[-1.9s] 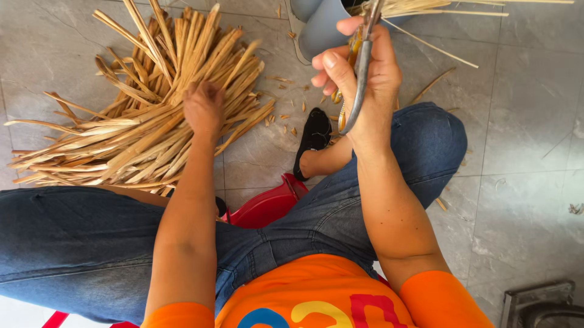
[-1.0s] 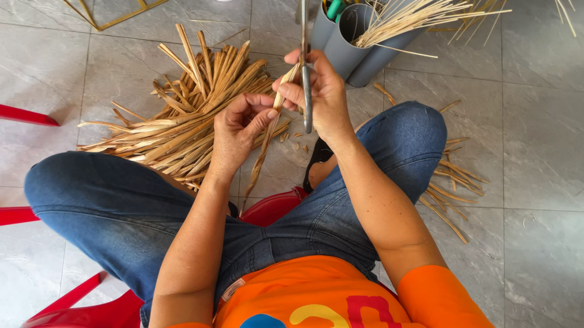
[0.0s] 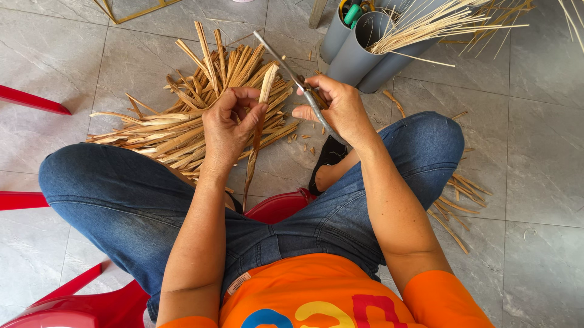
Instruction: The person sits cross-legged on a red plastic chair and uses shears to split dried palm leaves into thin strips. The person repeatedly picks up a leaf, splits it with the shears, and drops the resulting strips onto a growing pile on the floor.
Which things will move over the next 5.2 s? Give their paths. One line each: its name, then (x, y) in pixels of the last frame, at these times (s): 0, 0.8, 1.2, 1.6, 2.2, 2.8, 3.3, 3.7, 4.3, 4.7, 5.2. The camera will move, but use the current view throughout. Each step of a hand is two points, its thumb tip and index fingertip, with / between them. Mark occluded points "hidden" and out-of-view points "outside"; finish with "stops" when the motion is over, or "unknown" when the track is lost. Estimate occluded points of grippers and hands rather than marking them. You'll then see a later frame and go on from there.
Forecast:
metal shears: (302, 87) (293, 91) (293, 87) (293, 91) (277, 103) (275, 108) (276, 109) (275, 108) (274, 111) (283, 109) (447, 87)
dried palm leaf strip: (258, 123) (259, 118) (254, 121) (261, 121) (272, 118) (267, 127) (269, 127) (269, 128) (268, 128) (269, 132) (381, 92)
left hand: (264, 106)/(256, 95) (259, 101)/(258, 95) (259, 100)/(256, 95) (256, 100)/(256, 94) (262, 101)/(262, 95) (250, 97)/(248, 95) (255, 101)/(255, 100) (257, 99)/(257, 97) (256, 99)/(256, 98) (269, 107)/(263, 104) (276, 112)/(271, 92)
right hand: (293, 113)/(300, 91) (281, 123)/(291, 88) (282, 120)/(294, 86) (281, 121)/(290, 88) (267, 134)/(278, 100) (263, 140)/(275, 102) (263, 138)/(276, 100) (262, 139)/(276, 107) (264, 139)/(273, 111) (269, 132)/(275, 105) (397, 90)/(415, 78)

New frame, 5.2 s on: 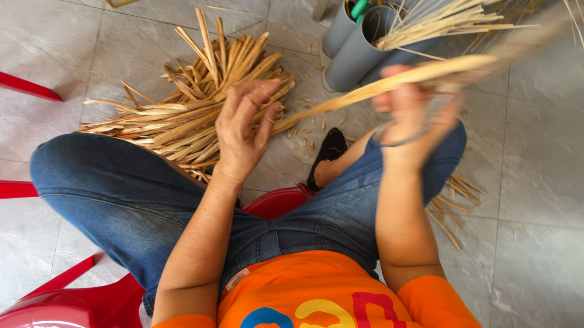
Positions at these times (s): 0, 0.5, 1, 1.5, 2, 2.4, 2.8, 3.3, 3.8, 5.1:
metal shears: (456, 82) outside (447, 150) (529, 120) (379, 50) (402, 49) (300, 92) (289, 98) (285, 108) (295, 98)
dried palm leaf strip: (388, 85) (543, 143) hidden hidden hidden hidden hidden hidden hidden hidden
dried palm leaf strip: hidden hidden hidden hidden (277, 72) (323, 103) (286, 121) (270, 139) (277, 135) (280, 140)
left hand: (278, 102)/(274, 81) (260, 101)/(262, 96) (233, 78)/(236, 67) (232, 97)/(227, 95) (272, 79)/(274, 79) (303, 118)/(306, 113) (295, 102)/(289, 90) (262, 97)/(261, 88) (268, 102)/(264, 98) (270, 102)/(271, 97)
right hand: (404, 83)/(423, 72) outside (440, 152)/(452, 140) (490, 106)/(488, 102) (349, 71)/(368, 50) (358, 70)/(373, 50) (286, 114)/(298, 84) (272, 137)/(292, 90) (267, 143)/(286, 98) (276, 130)/(284, 101)

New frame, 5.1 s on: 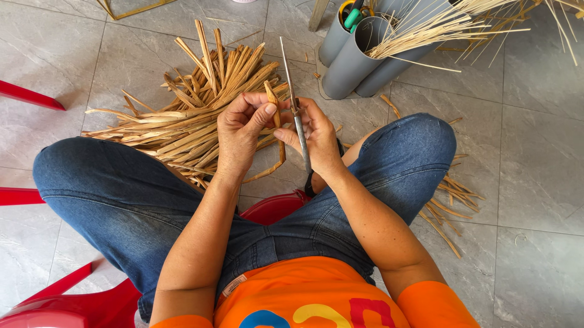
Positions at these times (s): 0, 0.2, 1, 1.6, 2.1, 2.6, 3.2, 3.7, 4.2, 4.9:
metal shears: (294, 103) (294, 105) outside (442, 168) (502, 151) (355, 53) (352, 52) (293, 90) (301, 104) (307, 97)
dried palm leaf strip: (280, 141) (282, 143) (513, 135) (451, 225) stops
wide dried palm leaf strip: hidden hidden hidden hidden hidden (249, 75) (310, 105) (272, 119) (244, 128) (248, 125)
left hand: (270, 106)/(271, 101) (274, 109)/(275, 101) (241, 94)/(245, 95) (228, 95)/(229, 97) (230, 103)/(224, 96) (246, 80)/(242, 82) (289, 119)/(289, 109) (272, 104)/(268, 99) (256, 105)/(251, 102) (259, 104)/(256, 95)
right hand: (276, 132)/(283, 105) (276, 133)/(284, 107) outside (439, 179)/(451, 164) (517, 118)/(506, 114) (332, 69)/(345, 50) (320, 85)/(329, 63) (279, 113)/(284, 87) (296, 142)/(300, 99) (294, 130)/(300, 101)

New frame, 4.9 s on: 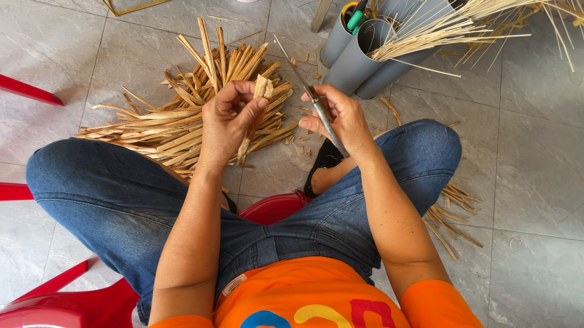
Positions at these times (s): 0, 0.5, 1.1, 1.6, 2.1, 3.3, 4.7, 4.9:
metal shears: (311, 94) (285, 111) (284, 108) (283, 109) (283, 112) outside (386, 53) (382, 57)
wide dried palm leaf strip: (253, 120) (269, 133) (274, 133) (278, 134) (276, 132) outside hidden hidden
long bent dried palm leaf strip: hidden hidden hidden hidden hidden hidden (279, 90) (300, 107)
left hand: (264, 100)/(261, 91) (258, 95)/(256, 83) (265, 99)/(259, 83) (266, 98)/(259, 88) (265, 97)/(259, 88) (227, 93)/(226, 93) (272, 97)/(272, 95) (288, 117)/(288, 114)
right hand: (298, 126)/(304, 98) (273, 143)/(282, 104) (270, 140)/(284, 101) (269, 138)/(284, 107) (270, 137)/(283, 110) outside (353, 67)/(370, 53) (351, 69)/(370, 53)

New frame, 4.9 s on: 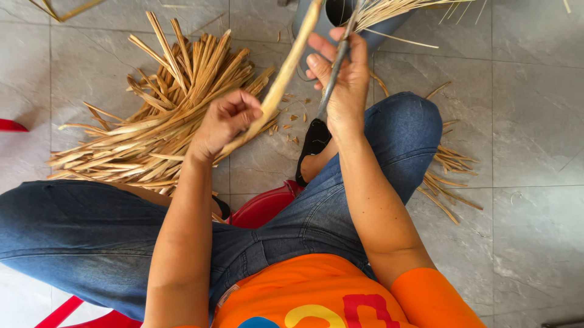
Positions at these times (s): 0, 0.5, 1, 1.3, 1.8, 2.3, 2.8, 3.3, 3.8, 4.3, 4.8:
metal shears: (345, 38) (274, 84) (258, 98) (259, 90) (263, 104) (264, 103) (271, 93) (251, 108) (242, 114) stops
long bent dried palm leaf strip: (269, 102) (258, 150) (246, 162) (233, 154) (198, 155) (192, 167) (213, 157) (230, 148) (248, 160) stops
left hand: (259, 115)/(258, 111) (249, 114)/(249, 96) (246, 119)/(240, 101) (222, 108)/(223, 104) (214, 104)/(213, 101) (213, 110)/(215, 101) (211, 108)/(208, 102) (210, 106)/(202, 98) (217, 107)/(209, 99) (221, 106)/(215, 99) (219, 105)/(210, 96)
right hand: (313, 58)/(332, 35) (258, 114)/(263, 81) (246, 129)/(248, 99) (252, 126)/(254, 88) (260, 140)/(262, 99) (266, 136)/(267, 101) (257, 121)/(263, 92) (244, 140)/(251, 101) (233, 146)/(243, 109) stops

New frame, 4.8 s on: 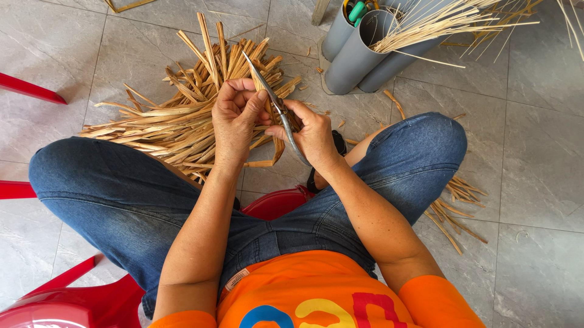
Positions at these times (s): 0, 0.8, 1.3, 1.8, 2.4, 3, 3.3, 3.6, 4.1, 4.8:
metal shears: (278, 107) (318, 78) outside (534, 177) (472, 177) (523, 143) (338, 81) (325, 84) (282, 119) (279, 117)
long bent dried palm leaf strip: (278, 149) (294, 106) (483, 124) (478, 154) (474, 175) (469, 174) stops
broad dried palm leaf strip: hidden hidden hidden hidden hidden hidden (230, 114) (280, 100) (260, 102) (241, 141)
left hand: (261, 93)/(255, 85) (290, 113)/(289, 89) (289, 123)/(293, 110) (253, 110)/(253, 104) (241, 112)/(240, 107) (229, 126)/(223, 117) (243, 113)/(240, 113) (277, 114)/(272, 112) (238, 96)/(237, 85) (236, 101)/(230, 79)
right hand: (267, 133)/(277, 104) (294, 107)/(298, 91) outside unknown

